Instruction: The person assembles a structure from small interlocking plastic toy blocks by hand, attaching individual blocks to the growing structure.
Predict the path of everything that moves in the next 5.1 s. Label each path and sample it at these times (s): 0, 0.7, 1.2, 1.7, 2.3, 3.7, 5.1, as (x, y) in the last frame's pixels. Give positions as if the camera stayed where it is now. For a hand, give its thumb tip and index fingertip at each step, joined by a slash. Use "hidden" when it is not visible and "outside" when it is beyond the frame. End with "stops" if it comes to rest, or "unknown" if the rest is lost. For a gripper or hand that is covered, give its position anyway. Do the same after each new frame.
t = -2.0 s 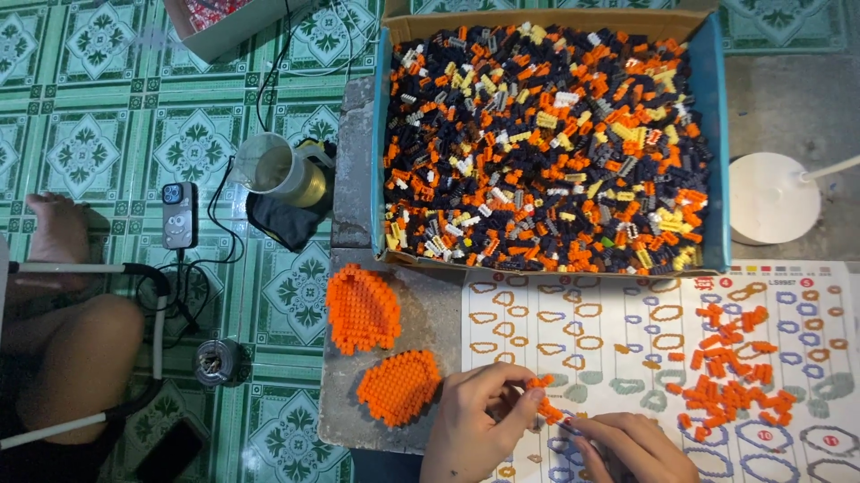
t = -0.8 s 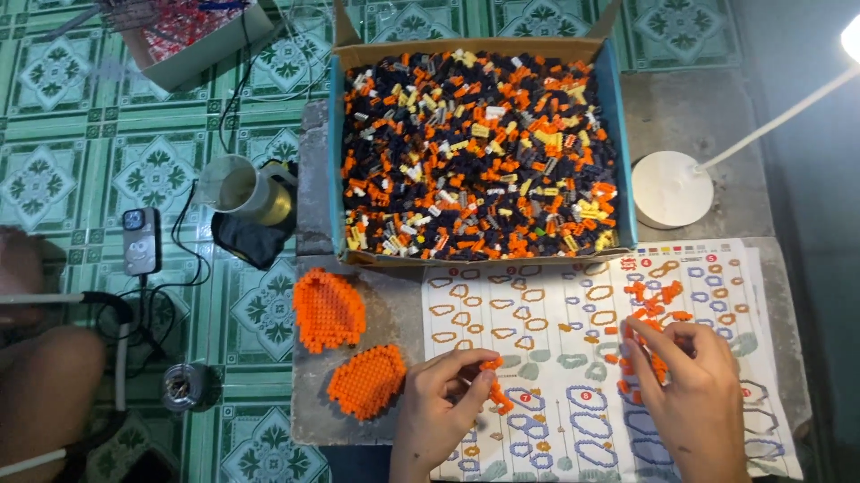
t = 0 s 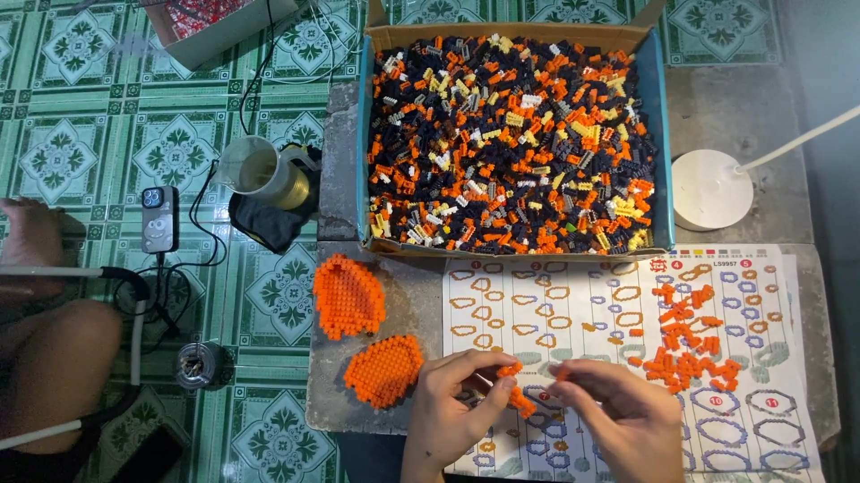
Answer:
tiny orange block: (556, 372) (529, 369) (526, 369) (525, 369) (526, 368) (535, 376) hidden
right hand: (563, 394)/(564, 367) (536, 389)/(538, 356) (534, 387)/(534, 361) (533, 387)/(535, 360) (532, 389)/(534, 359) (593, 386)/(596, 363) (647, 360)/(650, 337)

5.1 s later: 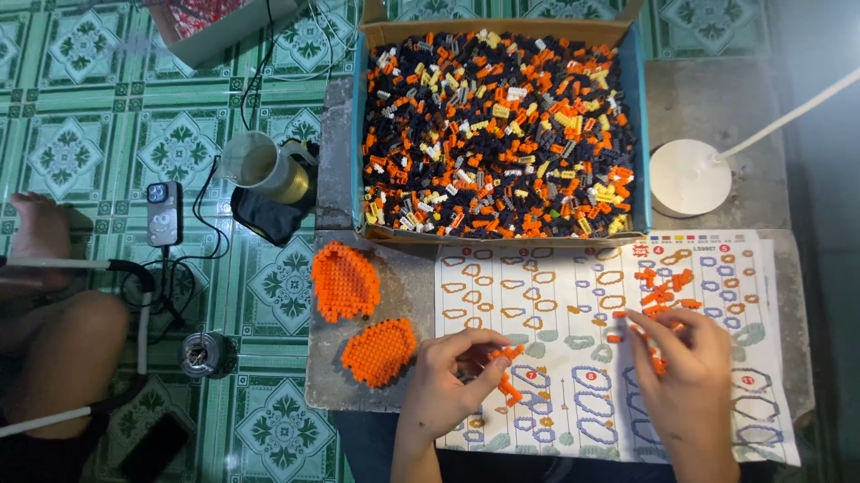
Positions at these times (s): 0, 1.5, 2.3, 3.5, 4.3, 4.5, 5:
small orange block assembly: (505, 373) (514, 436) (509, 443) (507, 442) (502, 433) (503, 434) (485, 428)
tiny orange block: (619, 314) (525, 411) (527, 426) (527, 428) (524, 427) (526, 432) hidden
left hand: (503, 363)/(506, 348) (518, 443)/(522, 413) (515, 449)/(519, 421) (516, 453)/(523, 424) (521, 450)/(519, 425) (524, 450)/(519, 429) (509, 434)/(504, 430)
right hand: (631, 337)/(633, 315) (531, 421)/(531, 395) (531, 424)/(528, 402) (531, 429)/(530, 405) (524, 430)/(529, 407) (529, 437)/(531, 413) (614, 372)/(620, 352)

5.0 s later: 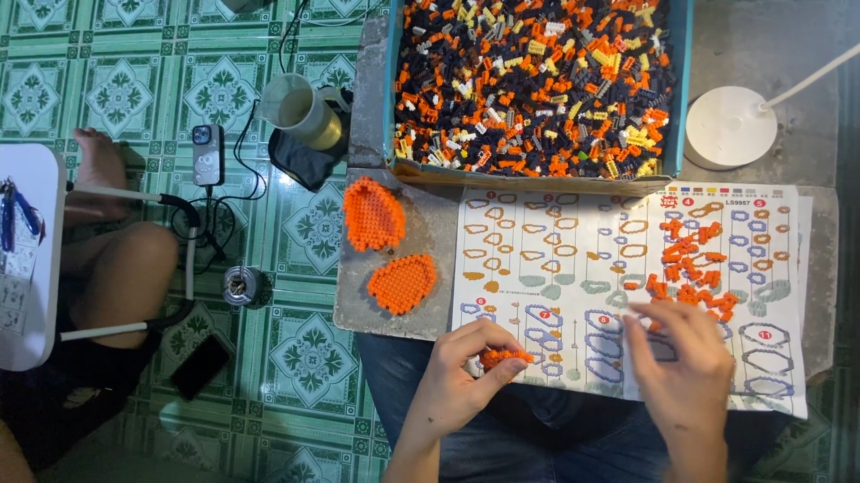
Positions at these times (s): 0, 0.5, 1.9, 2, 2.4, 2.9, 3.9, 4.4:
small orange block assembly: (501, 358) (498, 354) (489, 336) (490, 334) (490, 333) (488, 336) (501, 344) (502, 346)
left hand: (523, 365)/(519, 361) (518, 362)/(515, 356) (505, 336)/(501, 331) (506, 335)/(502, 328) (505, 335)/(501, 326) (504, 335)/(500, 328) (514, 342)/(513, 334) (515, 345)/(512, 335)
right hand: (633, 325)/(640, 305) (637, 305)/(644, 283) (640, 316)/(651, 305) (637, 316)/(651, 305) (647, 320)/(656, 306) (707, 273)/(704, 250) (690, 306)/(695, 295) (697, 309)/(696, 293)

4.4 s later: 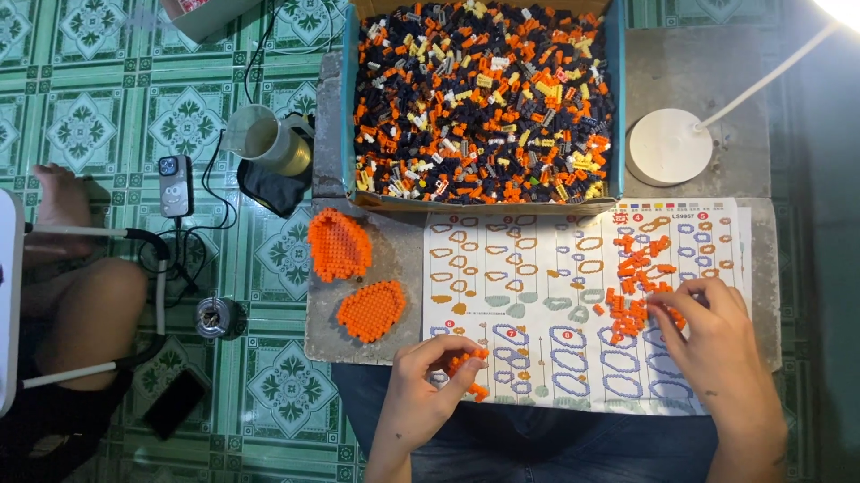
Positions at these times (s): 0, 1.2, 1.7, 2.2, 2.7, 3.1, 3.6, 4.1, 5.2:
small orange block assembly: (468, 369) (492, 394) (492, 392) (491, 392) (493, 389) (472, 377) (463, 374) (464, 361) (464, 357)
tiny orange block: (646, 303) (506, 374) (506, 376) (506, 378) (508, 375) hidden hidden hidden hidden
left hand: (480, 367)/(477, 357) (502, 392)/(503, 372) (502, 392)/(504, 373) (501, 393)/(501, 374) (509, 389)/(505, 373) (490, 370)/(486, 370) (483, 367)/(478, 367) (481, 354)/(478, 352) (479, 352)/(477, 346)
right hand: (656, 318)/(655, 302) (515, 394)/(514, 376) (515, 395)/(514, 378) (513, 397)/(512, 379) (518, 395)/(517, 378) (572, 357)/(572, 331) (621, 337)/(625, 312) (631, 340)/(632, 321) (633, 347)/(634, 322)

